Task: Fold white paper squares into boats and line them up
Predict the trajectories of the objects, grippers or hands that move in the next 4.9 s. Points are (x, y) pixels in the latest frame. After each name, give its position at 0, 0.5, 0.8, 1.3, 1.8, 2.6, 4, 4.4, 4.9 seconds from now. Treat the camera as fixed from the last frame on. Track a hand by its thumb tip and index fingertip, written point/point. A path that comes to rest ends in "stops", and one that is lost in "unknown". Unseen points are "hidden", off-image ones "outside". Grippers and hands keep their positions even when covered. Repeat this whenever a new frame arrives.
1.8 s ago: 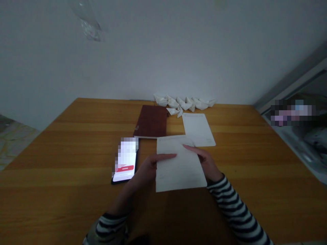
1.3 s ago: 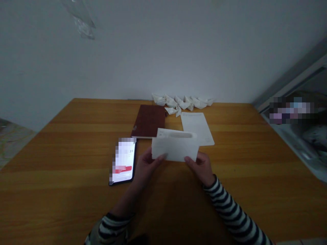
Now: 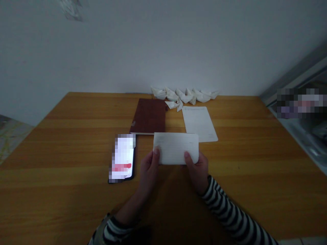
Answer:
white lined paper sheet: (176, 148) (176, 150) (172, 153) (172, 154) (174, 157) (175, 158) (175, 166) stops
left hand: (160, 148)/(166, 153) (160, 148)/(166, 154) (159, 146)/(159, 146) (158, 147)/(160, 148) (157, 146)/(160, 150) (160, 149)/(160, 139) (167, 154)/(171, 149) stops
right hand: (186, 152)/(186, 155) (188, 149)/(184, 150) (184, 151)/(180, 150) (188, 149)/(187, 138) (190, 145)/(188, 143) (185, 149)/(181, 151) (185, 148)/(188, 154) (185, 149)/(188, 150) (185, 148)/(188, 150)

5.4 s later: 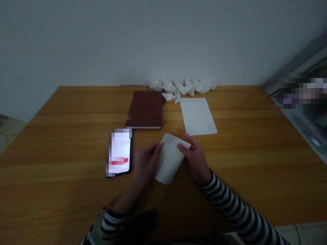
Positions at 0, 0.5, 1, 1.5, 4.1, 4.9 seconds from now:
white lined paper sheet: (170, 158) (167, 156) (168, 155) (166, 151) (174, 148) (179, 179)
left hand: (163, 145)/(166, 146) (158, 143)/(159, 144) (157, 142)/(159, 144) (155, 140)/(157, 142) (164, 145)/(165, 149) (169, 152)/(168, 148)
right hand: (177, 145)/(180, 137) (186, 139)/(181, 149) (178, 144)/(177, 157) (174, 148)/(170, 152) unknown

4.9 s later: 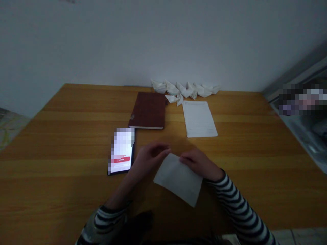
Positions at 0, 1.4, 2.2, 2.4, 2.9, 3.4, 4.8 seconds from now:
white lined paper sheet: (179, 179) (172, 137) (174, 143) (173, 140) (171, 139) (169, 145) (180, 174)
right hand: (179, 158)/(184, 167) (186, 141)/(188, 131) (184, 148)/(181, 148) (184, 148)/(182, 151) (177, 147)/(176, 149) (174, 151)/(174, 153) (177, 149)/(182, 160)

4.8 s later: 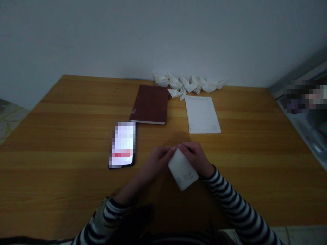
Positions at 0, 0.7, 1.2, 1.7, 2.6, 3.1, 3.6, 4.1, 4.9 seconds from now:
white lined paper sheet: (182, 169) (184, 156) (175, 161) (176, 160) (195, 141) (168, 142) (177, 146) (177, 155) (172, 153)
left hand: (177, 148)/(175, 160) (165, 135)/(168, 145) (172, 142)/(173, 152) (172, 142)/(175, 148) (164, 136)/(165, 143) (166, 138)/(169, 141) (174, 144)/(174, 136) (175, 144)/(179, 141) (169, 142)/(174, 139)
right hand: (179, 145)/(184, 156) (190, 139)/(193, 152) (185, 144)/(187, 157) (187, 144)/(190, 157) (205, 131)/(205, 142) (185, 142)/(179, 131) (183, 142)/(182, 129) (179, 145)/(174, 139) (177, 158)/(168, 145)

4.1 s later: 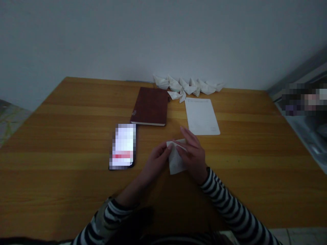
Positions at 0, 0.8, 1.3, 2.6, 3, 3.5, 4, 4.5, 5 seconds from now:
white lined paper sheet: (177, 157) (172, 154) (172, 155) (171, 155) (172, 158) (171, 158) (168, 156) (171, 153) (171, 153)
left hand: (175, 146)/(179, 142) (169, 143)/(173, 140) (167, 143)/(176, 139) (166, 143)/(174, 146) (168, 144)/(172, 154) (166, 143)/(171, 154) (166, 141)/(168, 151) (168, 143)/(175, 148) (169, 143)/(174, 151)
right hand: (179, 147)/(174, 141) (177, 159)/(168, 146) (178, 162)/(169, 151) (175, 159)/(169, 146) (176, 163)/(167, 151) (175, 162)/(165, 151) (173, 160)/(164, 147) (177, 156)/(169, 151) (174, 152)/(169, 147)

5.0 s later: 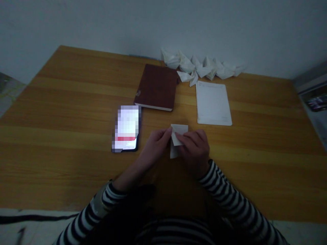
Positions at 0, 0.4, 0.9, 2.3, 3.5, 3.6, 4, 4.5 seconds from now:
white lined paper sheet: (177, 140) (183, 136) (183, 138) (180, 132) (185, 133) (183, 135) (175, 141) (186, 128)
left hand: (176, 130)/(181, 139) (182, 137)/(188, 135) (186, 140)/(191, 135) (179, 136)/(184, 122) (178, 134)/(181, 124) (183, 137)/(182, 129) (168, 124)/(170, 138) (178, 131)/(175, 120)
right hand: (180, 139)/(175, 134) (189, 132)/(187, 123) (187, 135)/(186, 123) (185, 143)/(182, 127) (187, 137)/(178, 137) (184, 138)/(177, 139) (179, 143)/(175, 149) (193, 137)/(189, 126)

